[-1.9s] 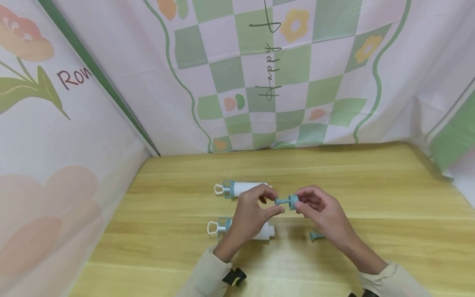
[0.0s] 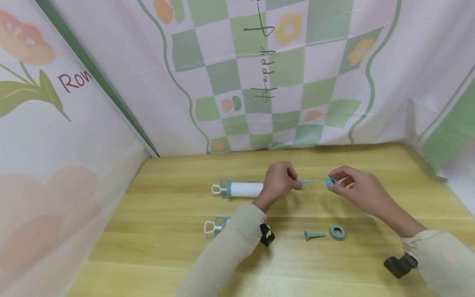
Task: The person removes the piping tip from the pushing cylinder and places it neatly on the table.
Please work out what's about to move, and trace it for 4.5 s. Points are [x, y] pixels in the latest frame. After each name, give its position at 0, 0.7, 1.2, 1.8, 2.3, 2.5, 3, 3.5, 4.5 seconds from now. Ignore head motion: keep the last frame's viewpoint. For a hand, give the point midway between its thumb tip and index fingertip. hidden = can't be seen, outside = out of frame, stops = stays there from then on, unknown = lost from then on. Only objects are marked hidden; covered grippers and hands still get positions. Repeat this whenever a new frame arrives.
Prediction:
teal piping tip: [304, 181] [307, 186] [307, 191] stops
teal screw ring: [330, 182] [329, 184] [325, 189] stops
left hand: [310, 184] [313, 188] [312, 192] [309, 194] [309, 194] [309, 194] [311, 192] [308, 191] [305, 188]
right hand: [338, 181] [335, 183] [332, 189] [330, 190] [329, 186] [331, 186] [336, 187] [341, 191] [341, 187]

